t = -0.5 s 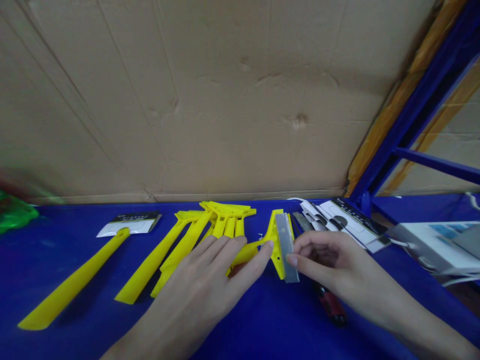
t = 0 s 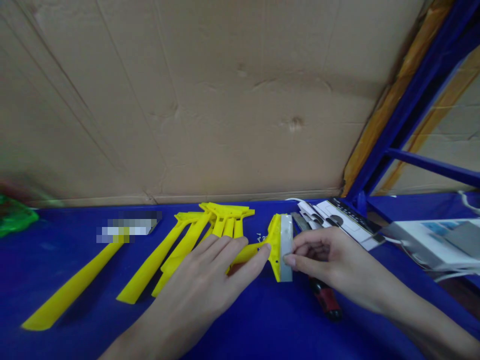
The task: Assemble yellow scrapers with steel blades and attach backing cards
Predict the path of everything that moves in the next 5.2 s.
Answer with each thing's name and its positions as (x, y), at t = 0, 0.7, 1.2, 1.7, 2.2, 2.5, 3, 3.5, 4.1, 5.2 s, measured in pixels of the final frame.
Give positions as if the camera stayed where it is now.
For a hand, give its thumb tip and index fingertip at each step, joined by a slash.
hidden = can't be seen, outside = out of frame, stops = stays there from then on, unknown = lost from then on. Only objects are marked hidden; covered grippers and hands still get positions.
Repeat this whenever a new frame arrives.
yellow scraper handle: (241, 256) (237, 254) (223, 246) (222, 245) (226, 247) (234, 253) (242, 263) (246, 266) stops
steel scraper blade: (287, 247) (292, 287) (279, 272) (285, 283) (294, 281) (298, 244) (290, 259) (294, 261) (296, 264) (294, 266)
left hand: (240, 261)/(265, 252) (216, 260)/(258, 249) (206, 252)/(244, 243) (206, 255)/(244, 239) (213, 250)/(246, 239) (220, 261)/(256, 251) (228, 268)/(265, 260) (224, 273)/(268, 266) (244, 273)/(278, 273) (237, 275)/(285, 276)
right hand: (274, 267)/(286, 268) (282, 234)/(282, 235) (286, 283)/(292, 275) (291, 285)/(290, 278) (286, 267)/(297, 268) (287, 246)/(295, 227) (276, 261)/(285, 243) (284, 253)/(285, 226) (282, 264)/(285, 229) (280, 267)/(284, 234)

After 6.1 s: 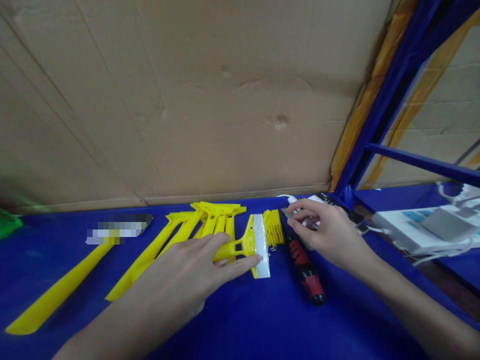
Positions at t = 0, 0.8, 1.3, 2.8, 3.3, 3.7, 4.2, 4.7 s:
yellow scraper handle: (225, 252) (227, 255) (228, 257) (232, 257) (235, 258) (236, 256) (237, 258) (241, 263)
steel scraper blade: (261, 245) (263, 249) (264, 251) (266, 258) (275, 274) (279, 274) (282, 246) (285, 255)
yellow clamp plate: (280, 226) (280, 224) (284, 211) (272, 243) (272, 242) (273, 241) (273, 246) (276, 254)
left hand: (196, 262)/(255, 259) (195, 267)/(254, 263) (199, 268)/(258, 265) (222, 264)/(264, 262) (225, 263)/(265, 264) (227, 262)/(265, 260) (226, 265)/(270, 257) (234, 276)/(267, 267)
right hand: (291, 220)/(284, 216) (285, 223)/(278, 216) (291, 217)/(281, 208) (263, 255)/(278, 241) (259, 247)/(271, 234) (259, 248)/(272, 235) (262, 257)/(273, 237) (262, 251)/(270, 247)

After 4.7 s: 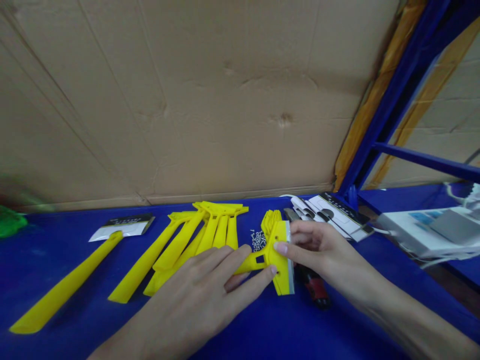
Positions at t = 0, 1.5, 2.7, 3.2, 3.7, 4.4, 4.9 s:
yellow scraper handle: (245, 265) (202, 247) (215, 258) (215, 258) (217, 259) (217, 262) (213, 255)
steel scraper blade: (289, 258) (243, 238) (261, 262) (258, 228) (259, 229) (258, 244) (257, 255)
yellow clamp plate: (281, 257) (234, 239) (250, 254) (251, 255) (251, 256) (250, 259) (247, 252)
left hand: (238, 279)/(271, 269) (179, 260)/(224, 245) (197, 267)/(242, 257) (196, 268)/(243, 257) (202, 270)/(243, 261) (202, 272)/(242, 262) (195, 264)/(241, 254)
right hand: (267, 253)/(274, 249) (267, 248)/(260, 254) (259, 246)/(260, 262) (256, 261)/(259, 269) (254, 260)/(260, 266) (251, 264)/(253, 262) (264, 240)/(258, 241)

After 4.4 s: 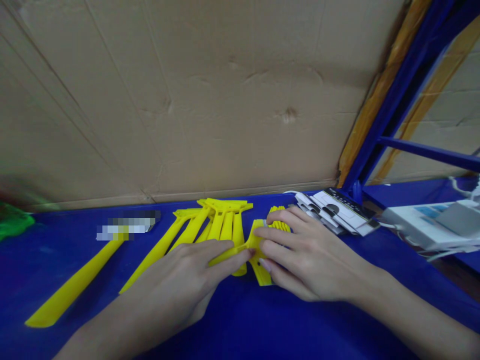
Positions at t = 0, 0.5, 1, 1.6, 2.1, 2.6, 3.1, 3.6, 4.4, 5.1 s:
yellow scraper handle: (226, 256) (221, 250) (208, 241) (214, 246) (217, 247) stops
steel scraper blade: (265, 238) (265, 249) (250, 234) (254, 241) (257, 242) (257, 241) (265, 248) (260, 227) stops
yellow clamp plate: (258, 253) (254, 247) (240, 235) (245, 242) (247, 242) (247, 243) (254, 242) (253, 237) stops
small metal nut: hidden (250, 228) (237, 218) (241, 225) (244, 225) (244, 225) (249, 224) (248, 221) stops
left hand: (211, 266)/(250, 256) (204, 258)/(248, 248) (186, 257)/(231, 241) (191, 260)/(238, 246) (195, 261)/(240, 247) (197, 261)/(241, 247) (206, 260)/(247, 246) (211, 260)/(250, 243) stops
right hand: (261, 257)/(261, 255) (273, 234)/(266, 235) (278, 234)/(272, 237) (277, 236)/(268, 237) (277, 232)/(271, 235) (276, 235)/(266, 236) (268, 237)/(270, 246) (269, 252)/(272, 270) (271, 262)/(266, 274) (271, 266)/(260, 269)

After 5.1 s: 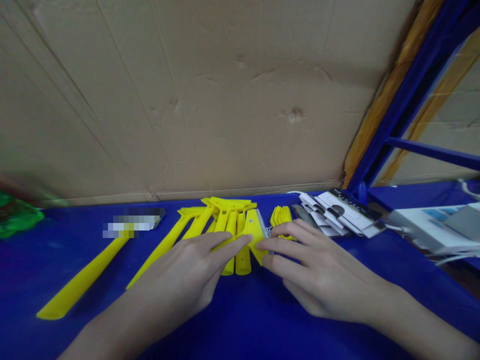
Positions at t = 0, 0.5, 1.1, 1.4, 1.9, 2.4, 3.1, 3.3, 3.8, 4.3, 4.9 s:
yellow scraper handle: (224, 244) (223, 244) (222, 241) (232, 253) (243, 256) (245, 255) (246, 256) (246, 256) (247, 252) (214, 274) (216, 286)
steel scraper blade: (263, 226) (262, 227) (263, 231) (281, 244) (290, 242) (291, 241) (290, 239) (290, 238) (293, 234) (258, 205) (259, 213)
yellow clamp plate: (255, 236) (254, 235) (254, 236) (271, 244) (280, 242) (282, 241) (281, 240) (281, 239) (283, 235) hidden hidden
small metal nut: (251, 220) (250, 221) (249, 219) (264, 225) hidden hidden hidden hidden hidden hidden hidden
small metal nut: hidden hidden (255, 244) (271, 257) hidden hidden hidden hidden hidden hidden hidden
left hand: (215, 254)/(252, 239) (215, 255)/(250, 241) (215, 254)/(248, 239) (221, 261)/(260, 250) (213, 267)/(277, 265) (218, 265)/(277, 261) (216, 269)/(276, 261) (216, 268)/(274, 264) (221, 261)/(281, 254) (242, 232)/(244, 214) (248, 243)/(245, 221)
right hand: (276, 266)/(264, 268) (277, 265)/(260, 265) (288, 250)/(272, 252) (265, 236)/(274, 235) (270, 239)/(281, 243) (273, 237)/(284, 241) (272, 236)/(285, 239) (274, 236)/(287, 239) (278, 226)/(283, 230) (293, 251)/(288, 253) (292, 251)/(289, 256)

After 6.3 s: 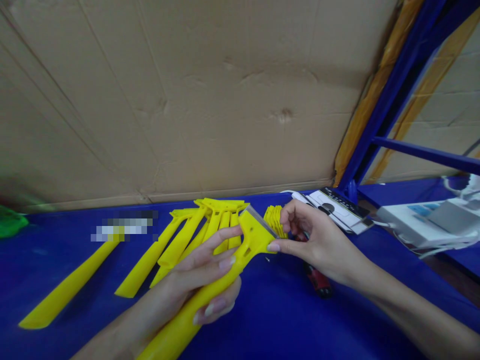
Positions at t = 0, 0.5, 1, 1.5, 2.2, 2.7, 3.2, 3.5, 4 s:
yellow scraper handle: (206, 295) (193, 286) (199, 291) (214, 297) (215, 304) (214, 300) (206, 292) (207, 294) (205, 289)
steel scraper blade: (263, 222) (238, 209) (241, 213) (255, 216) (266, 225) (264, 228) (254, 221) (255, 223) (250, 216)
red and black screwdriver: (317, 277) (317, 277) (317, 277) (317, 277) (317, 277) (317, 277) (317, 277) (306, 254) (305, 225)
small silver screw: (256, 236) (245, 226) (247, 231) (257, 240) (274, 257) (268, 248) (258, 239) (259, 240) (256, 233)
small silver screw: hidden hidden hidden (252, 232) (255, 234) (256, 235) (245, 226) (246, 226) (241, 221)
left hand: (235, 254)/(247, 238) (224, 238)/(227, 216) (230, 240)/(229, 221) (244, 251)/(247, 231) (247, 264)/(259, 243) (246, 258)/(253, 236) (238, 247)/(243, 228) (240, 249)/(244, 230) (236, 244)/(237, 225)
right hand: (263, 241)/(284, 230) (280, 239)/(278, 244) (277, 258)/(271, 263) (264, 228)/(279, 245) (256, 239)/(274, 219) (266, 217)/(278, 218) (300, 263)/(316, 259) (307, 261)/(315, 258) (310, 236)/(313, 226)

